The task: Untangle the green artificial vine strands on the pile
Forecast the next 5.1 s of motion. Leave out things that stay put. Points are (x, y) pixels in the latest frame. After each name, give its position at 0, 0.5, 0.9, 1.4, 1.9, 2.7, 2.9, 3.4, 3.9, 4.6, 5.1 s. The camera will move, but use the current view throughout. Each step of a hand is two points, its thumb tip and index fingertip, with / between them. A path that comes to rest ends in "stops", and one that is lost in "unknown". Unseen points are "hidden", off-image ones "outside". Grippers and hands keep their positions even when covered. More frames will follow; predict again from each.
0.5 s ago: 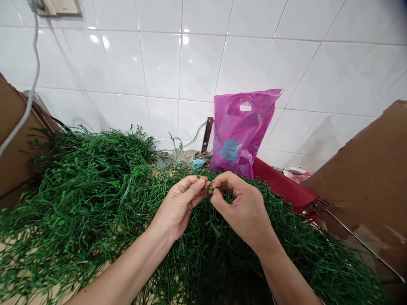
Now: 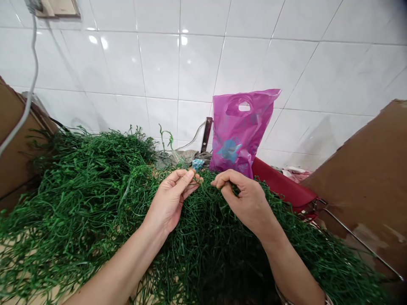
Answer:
green artificial vine strand: (179, 160) (184, 157) (181, 161) (185, 164) (186, 178) (180, 172) (180, 172) (187, 174) (181, 168) (180, 160) (178, 158)
left hand: (199, 172)/(194, 177) (207, 177)/(200, 182) (209, 179)/(201, 185) (212, 186)/(205, 186) (208, 180)/(202, 183) (199, 172)/(194, 177) (200, 172)/(195, 177) (207, 178)/(194, 178) (208, 181)/(198, 179) (201, 175)/(192, 177) (201, 173)/(193, 179)
right hand: (224, 182)/(216, 187) (212, 183)/(208, 184) (209, 184)/(207, 178) (211, 187)/(207, 189) (213, 190)/(213, 200) (208, 187)/(204, 180) (206, 188)/(204, 189) (207, 186)/(203, 187) (205, 188)/(202, 190) (219, 185)/(211, 185) (203, 188)/(200, 195)

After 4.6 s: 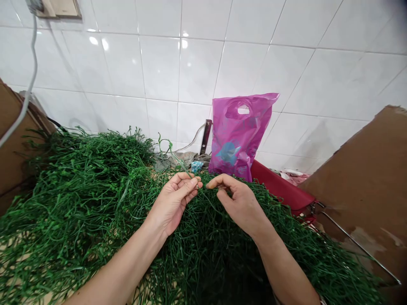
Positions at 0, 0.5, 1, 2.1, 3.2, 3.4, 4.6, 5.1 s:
green artificial vine strand: (179, 163) (178, 161) (188, 169) hidden hidden hidden hidden hidden
left hand: (201, 178)/(191, 180) (201, 176)/(192, 182) (203, 181)/(196, 186) (186, 252)/(192, 221) (183, 238)/(188, 214) (182, 238)/(186, 211) (182, 250)/(187, 244) (179, 243)/(181, 241)
right hand: (218, 188)/(210, 188) (203, 191)/(199, 198) (199, 233)/(195, 248) outside (195, 286)/(184, 275) (199, 289)/(188, 275) (217, 269)/(200, 256) (223, 269)/(212, 267)

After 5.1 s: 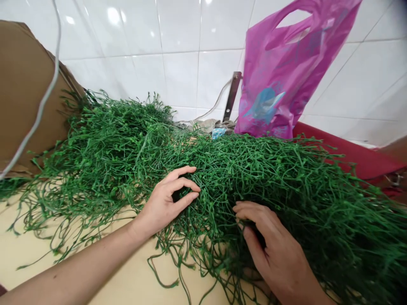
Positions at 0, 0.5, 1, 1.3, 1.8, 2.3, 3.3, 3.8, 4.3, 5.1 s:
green artificial vine strand: hidden hidden hidden hidden hidden hidden (166, 148) (228, 36) (268, 100) (284, 112)
left hand: (196, 193)/(199, 193) (198, 202)/(202, 197) (202, 214)/(206, 210) (196, 198)/(200, 196) (190, 148)/(190, 132) (160, 92)/(154, 92) (162, 149)/(161, 150) (222, 36)/(207, 67) (258, 89)/(232, 113) (249, 97)/(232, 111)
right hand: (247, 223)/(233, 219) (242, 224)/(228, 217) (240, 227)/(226, 219) (239, 225)/(224, 217) (239, 227)/(224, 217) (245, 226)/(228, 221) (242, 227)/(225, 219) (264, 204)/(255, 183) (327, 65)/(305, 77) (349, 42)/(336, 61)

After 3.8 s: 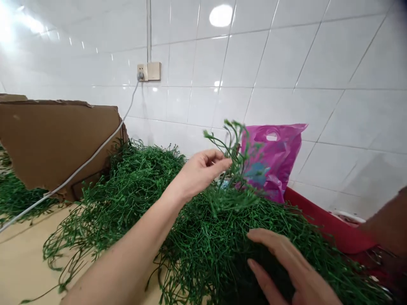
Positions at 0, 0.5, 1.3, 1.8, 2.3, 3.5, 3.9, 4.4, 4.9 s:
green artificial vine strand: (234, 161) (254, 187) (262, 196) (282, 193) (275, 181) (254, 184) (240, 181) (244, 191) (247, 195)
left hand: (232, 161)/(224, 168) (248, 184)/(236, 189) (244, 183)/(236, 185) (260, 236)/(254, 219) (232, 165)/(228, 171) (253, 179)/(249, 185) (240, 169)/(236, 172) (254, 182)/(250, 187) (254, 182)/(250, 184)
right hand: (257, 254)/(251, 237) (274, 182)/(272, 178) (278, 179)/(280, 178) (299, 172)/(304, 171) (332, 175)/(345, 175) (253, 184)/(256, 196) (265, 200)/(262, 203) (272, 188)/(268, 196) (258, 193)/(257, 202)

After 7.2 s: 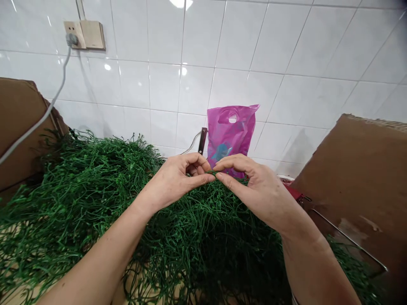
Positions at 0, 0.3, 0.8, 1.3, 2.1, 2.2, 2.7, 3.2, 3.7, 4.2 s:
green artificial vine strand: (214, 175) (214, 179) (215, 177) (215, 176) (213, 171) (214, 171) (237, 193) (214, 170) (216, 173) (206, 189)
left hand: (217, 178)/(211, 177) (216, 177)/(210, 184) (214, 170)/(210, 180) (216, 171)/(213, 178) (213, 172)/(207, 181) (214, 170)/(207, 179) (235, 182)/(229, 191) (215, 173)/(214, 168) (215, 175)/(212, 177) (211, 178)/(206, 185)
right hand: (217, 173)/(212, 172) (221, 176)/(216, 176) (273, 154)/(269, 154) (225, 172)/(218, 166) (220, 167)/(214, 176) (221, 164)/(214, 171) (256, 160)/(248, 166) (218, 166)/(213, 166) (221, 169)/(217, 173) (226, 174)/(223, 176)

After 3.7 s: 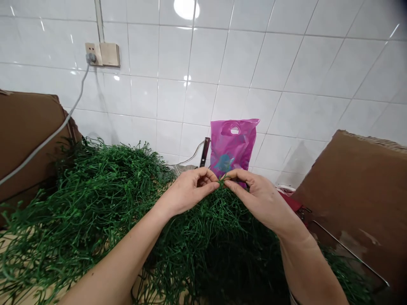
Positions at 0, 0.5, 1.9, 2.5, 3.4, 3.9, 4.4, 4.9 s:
green artificial vine strand: (221, 184) (212, 199) (207, 256) (200, 254) (210, 248) (215, 265) (199, 255) (203, 248)
left hand: (219, 186)/(217, 188) (216, 189)/(211, 195) (210, 250)/(206, 256) (206, 238)/(203, 241) (213, 255)/(206, 261) (215, 263)/(207, 275) (205, 236)/(198, 243) (208, 244)/(201, 242)
right hand: (226, 181)/(222, 184) (230, 186)/(227, 187) (215, 254)/(213, 256) (235, 237)/(228, 231) (217, 248)/(215, 251) (219, 257)/(222, 282) (226, 244)/(217, 254) (212, 250)/(207, 245)

